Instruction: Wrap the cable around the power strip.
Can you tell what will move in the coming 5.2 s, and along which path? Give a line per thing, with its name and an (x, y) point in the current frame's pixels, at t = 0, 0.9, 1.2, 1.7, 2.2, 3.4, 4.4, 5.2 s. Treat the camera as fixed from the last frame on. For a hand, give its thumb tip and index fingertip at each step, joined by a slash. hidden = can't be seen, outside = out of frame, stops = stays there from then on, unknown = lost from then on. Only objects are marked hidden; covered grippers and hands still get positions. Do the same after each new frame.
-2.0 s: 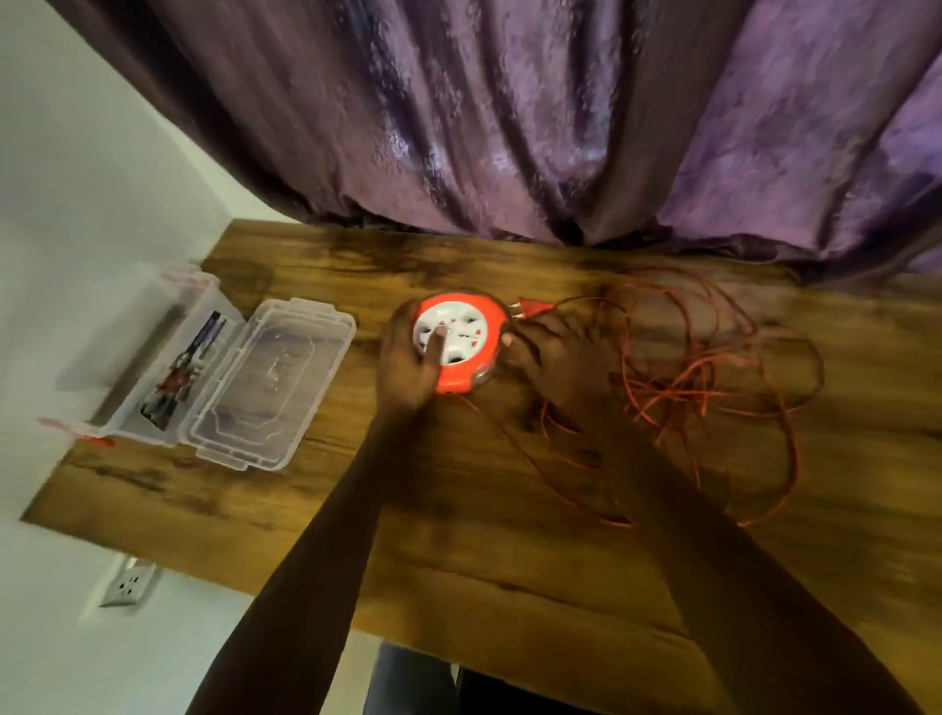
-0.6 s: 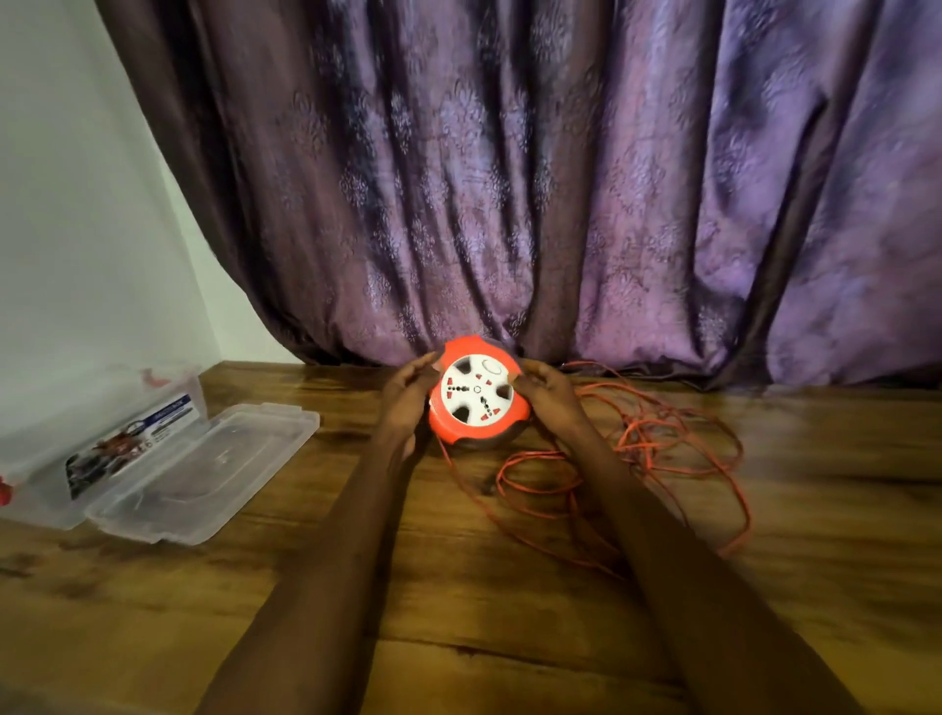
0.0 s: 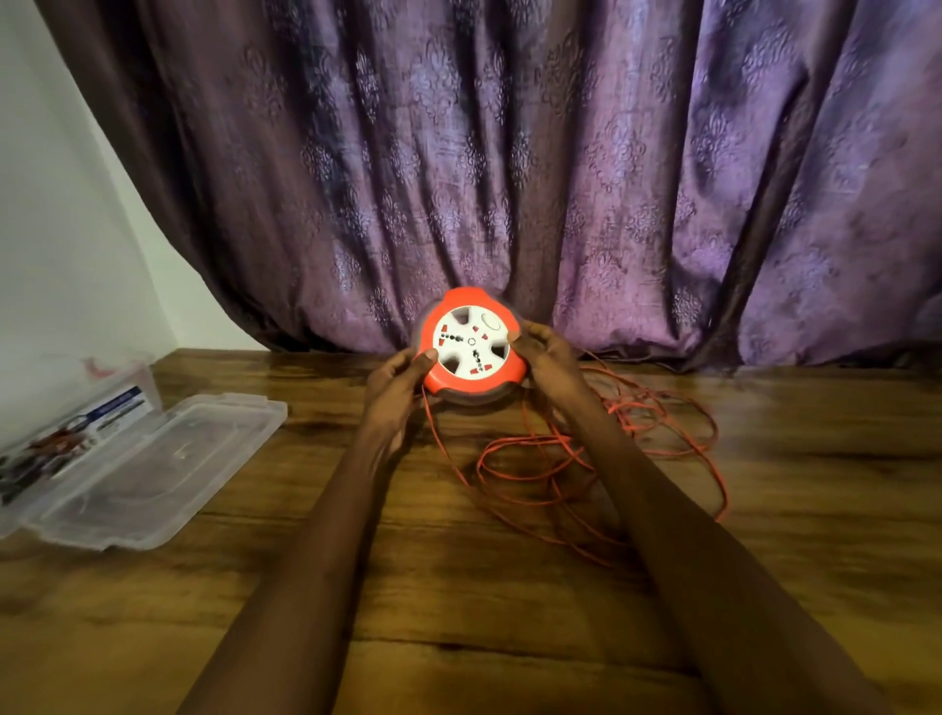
round orange and white power strip reel: (471, 343) (522, 288) (498, 284) (471, 311) (481, 333) (470, 348) (543, 338) (437, 282)
orange cable with plug: (603, 450) (603, 450) (603, 450) (603, 450) (603, 450) (603, 450) (483, 426) (321, 332)
left hand: (441, 355)/(441, 355) (481, 341)/(501, 364) (389, 316)/(421, 331) (442, 344)/(439, 344) (458, 360)/(443, 342) (445, 352)/(450, 343) (454, 393)/(451, 375) (263, 273)/(260, 268)
right hand: (507, 342)/(506, 330) (532, 316)/(580, 273) (510, 310)/(551, 269) (481, 334)/(515, 309) (495, 362)/(473, 321) (496, 372)/(459, 341) (563, 317)/(567, 291) (458, 260)/(479, 248)

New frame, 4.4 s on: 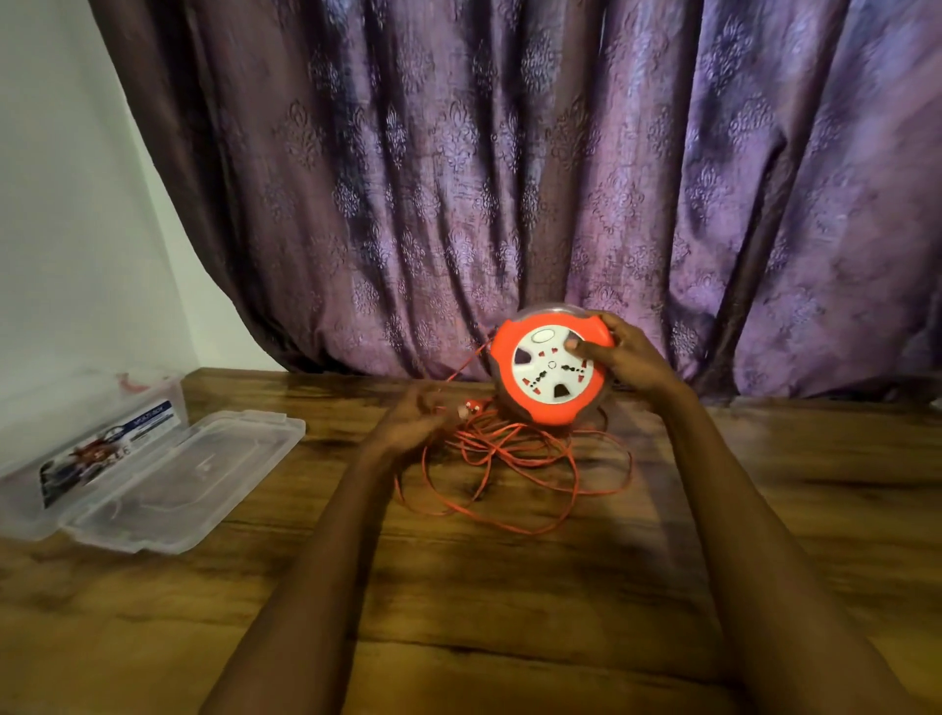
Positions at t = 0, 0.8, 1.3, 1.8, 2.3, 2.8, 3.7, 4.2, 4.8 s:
round orange and white power strip reel: (551, 366) (454, 312) (528, 327) (630, 401) (610, 394) (622, 380) (545, 356) (518, 361) (518, 361)
orange cable with plug: (493, 447) (341, 354) (385, 368) (465, 432) (458, 439) (459, 436) (426, 426) stops
left hand: (466, 415)/(464, 398) (298, 300)/(294, 295) (392, 349)/(390, 339) (457, 406)/(473, 382) (459, 411)/(478, 405) (437, 425)/(441, 433) (518, 379)/(515, 366) (500, 378)/(485, 359) (498, 378)/(488, 359)
right hand: (569, 346)/(573, 323) (474, 293)/(493, 281) (551, 308)/(564, 298) (646, 380)/(647, 364) (626, 371)/(630, 354) (641, 358)/(653, 344) (565, 338)/(582, 319) (530, 393)/(512, 347) (534, 344)/(533, 374)

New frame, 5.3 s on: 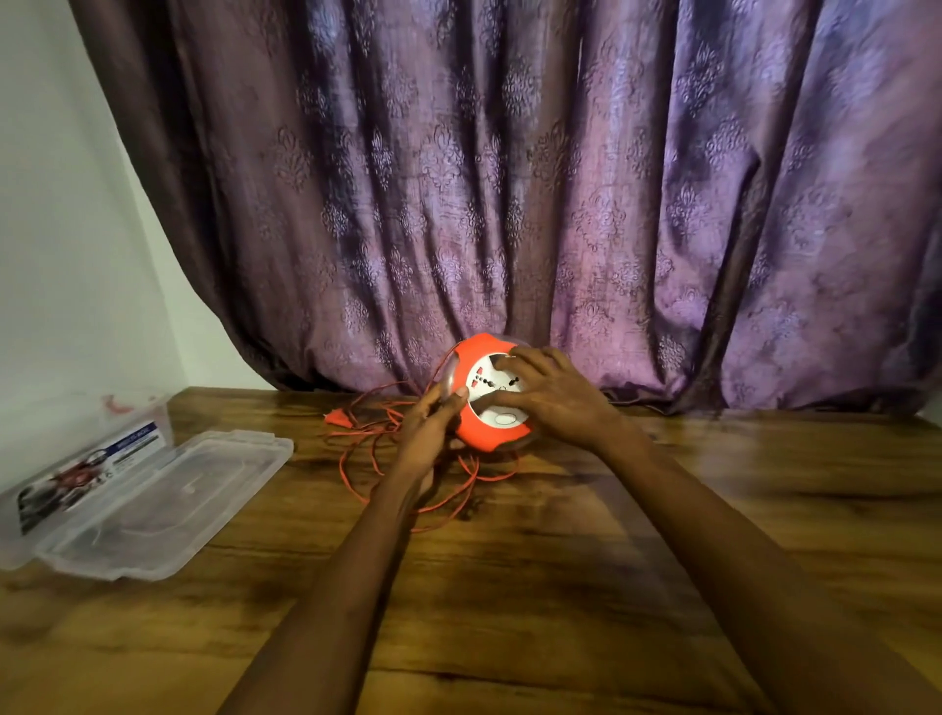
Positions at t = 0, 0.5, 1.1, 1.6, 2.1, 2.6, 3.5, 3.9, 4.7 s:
round orange and white power strip reel: (492, 389) (517, 377) (490, 398) (507, 377) (482, 387) (497, 387) (511, 376) (538, 381) (573, 346)
orange cable with plug: (391, 450) (391, 450) (391, 450) (391, 450) (391, 450) (391, 450) (391, 450) (447, 438) (435, 425)
left hand: (471, 391)/(465, 377) (498, 399)/(486, 376) (460, 395)/(463, 385) (486, 396)/(480, 376) (454, 391)/(456, 382) (474, 400)/(470, 383) (469, 388)/(476, 387) (431, 378)/(427, 355) (354, 402)/(346, 412)
right hand: (517, 410)/(485, 399) (504, 355)/(519, 388) (514, 401)/(480, 396) (496, 393)/(525, 354) (513, 390)/(491, 373) (514, 418)/(493, 374) (540, 361)/(544, 352) (558, 351)/(561, 335) (601, 331)/(614, 321)

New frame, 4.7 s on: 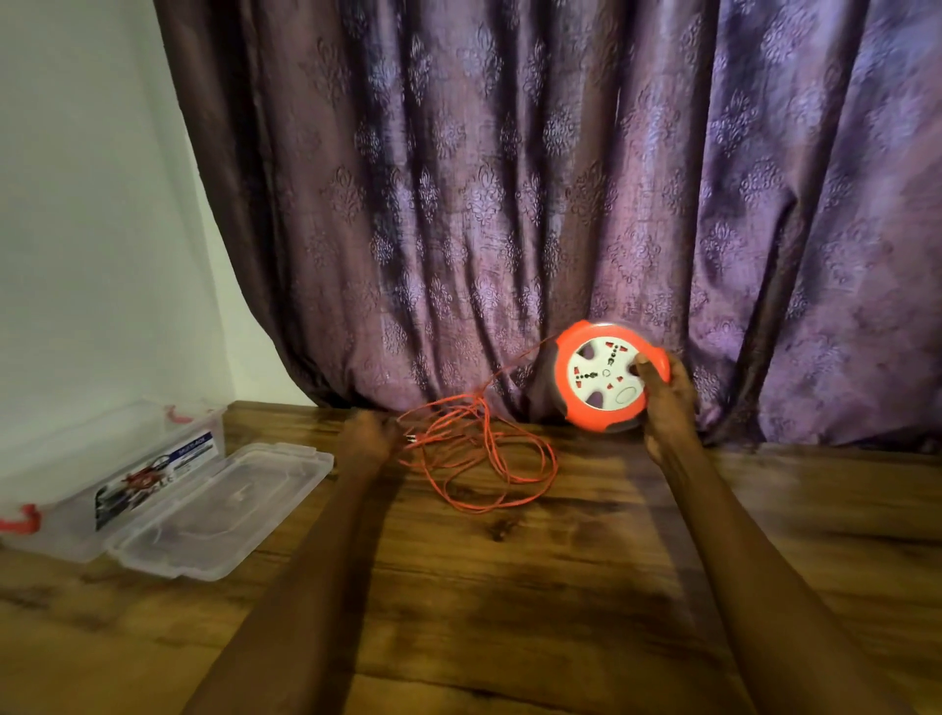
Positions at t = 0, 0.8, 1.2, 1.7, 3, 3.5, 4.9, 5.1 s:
round orange and white power strip reel: (606, 374) (533, 389) (509, 393) (503, 403) (359, 355) (410, 385) (522, 315) (529, 340)
orange cable with plug: (474, 447) (478, 450) (480, 459) (483, 466) (453, 480) (466, 493) (383, 430) (390, 455)
left hand: (393, 421)/(384, 430) (453, 345)/(459, 347) (475, 341)/(496, 345) (477, 392)/(480, 361) (332, 371)/(327, 371) (367, 390)/(374, 387) (361, 360)/(380, 330) (392, 454)/(398, 433)
right hand: (636, 361)/(648, 351) (541, 370)/(546, 332) (509, 382)/(530, 317) (511, 392)/(522, 354) (447, 422)/(436, 419) (438, 367)/(444, 344) (546, 314)/(561, 315) (553, 334)/(565, 336)

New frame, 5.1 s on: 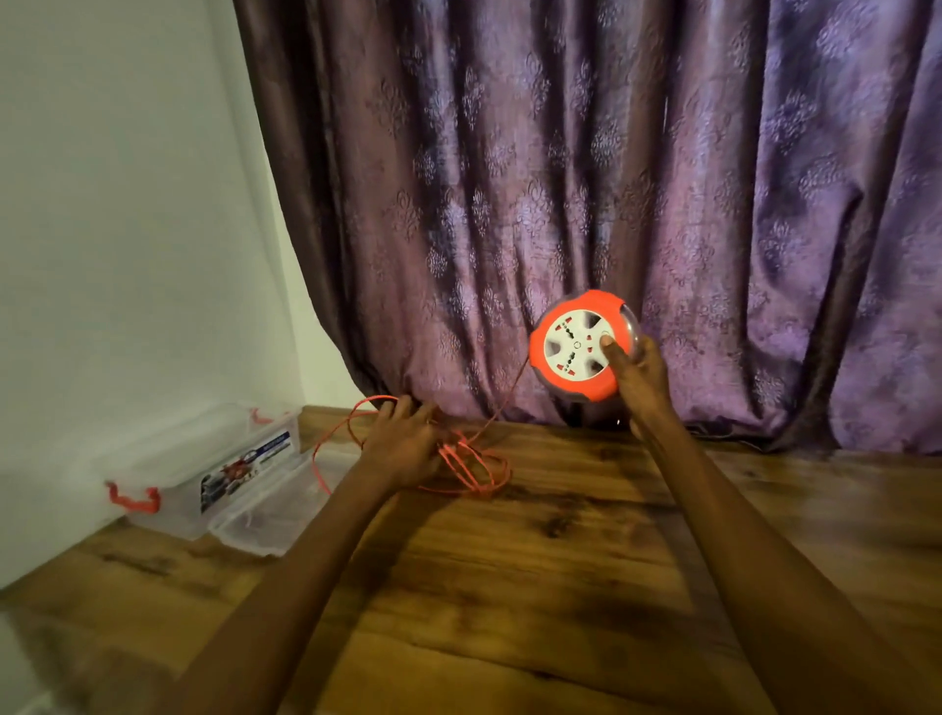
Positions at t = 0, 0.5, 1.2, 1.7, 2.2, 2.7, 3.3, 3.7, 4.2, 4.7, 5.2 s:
round orange and white power strip reel: (580, 345) (589, 390) (585, 386) (589, 387) (604, 395) (584, 407) (595, 410) (598, 405) (564, 423) (584, 420) (594, 400)
orange cable with plug: (449, 454) (436, 493) (529, 447) stops
left hand: (451, 453)/(455, 434) (498, 535)/(473, 527) (526, 436)/(534, 449) (569, 399)/(561, 389) (587, 404)/(582, 391) (561, 404)/(560, 398) (579, 412)/(579, 405) (572, 410)/(570, 403) (538, 408)/(542, 410) (562, 418)/(564, 418) (573, 407)/(566, 394)
right hand: (604, 338)/(616, 341) (613, 383)/(621, 375) (616, 382)/(617, 372) (618, 411)/(600, 377) (598, 388)/(620, 388) (605, 418)/(580, 401) (585, 412)/(616, 394) (617, 389)/(631, 404) (588, 451)/(558, 429) (591, 443)/(583, 402) (603, 385)/(612, 414)

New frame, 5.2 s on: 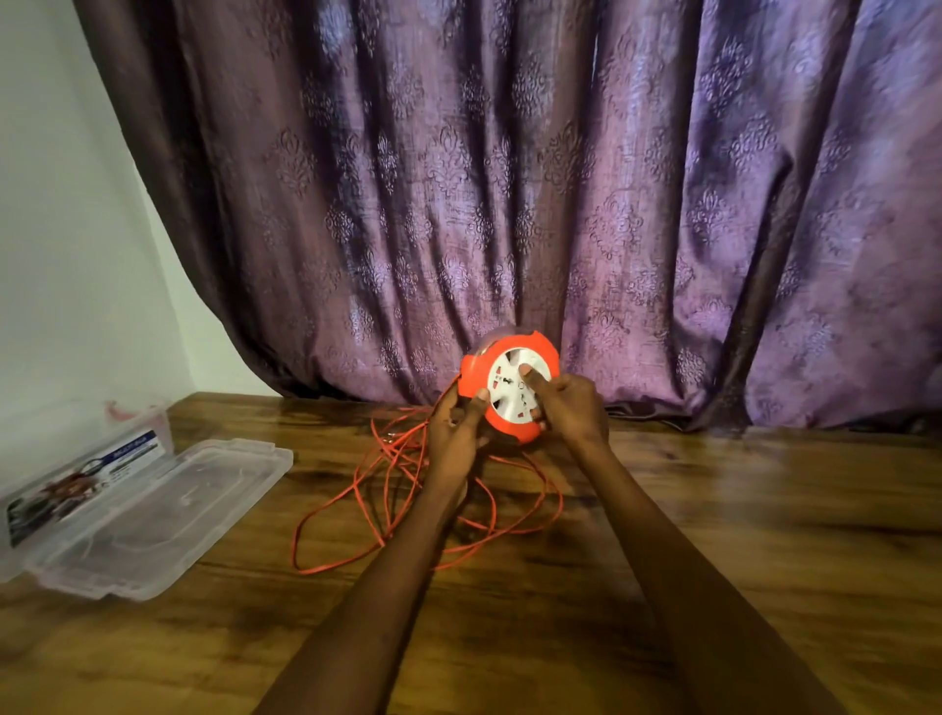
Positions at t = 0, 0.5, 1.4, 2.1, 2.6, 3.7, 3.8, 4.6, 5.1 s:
round orange and white power strip reel: (514, 385) (491, 418) (506, 383) (539, 357) (533, 368) (591, 345) (592, 338) (533, 344) (530, 363)
orange cable with plug: (405, 494) (405, 494) (405, 494) (405, 494) (455, 431) (407, 441) (413, 435) (417, 472) (370, 471)
left hand: (490, 393)/(484, 378) (465, 398)/(469, 406) (470, 396)/(476, 392) (537, 402)/(553, 428) (452, 360)/(466, 346) (361, 406)/(359, 411) (366, 414)/(363, 425) (420, 362)/(430, 379) (374, 322)/(396, 318)
right hand: (523, 369)/(533, 400) (519, 432)/(485, 421) (532, 371)/(553, 358) (565, 343)/(578, 332) (558, 349)/(563, 336) (617, 340)/(627, 338) (619, 336)/(632, 335) (562, 330)/(570, 313) (556, 349)/(562, 327)

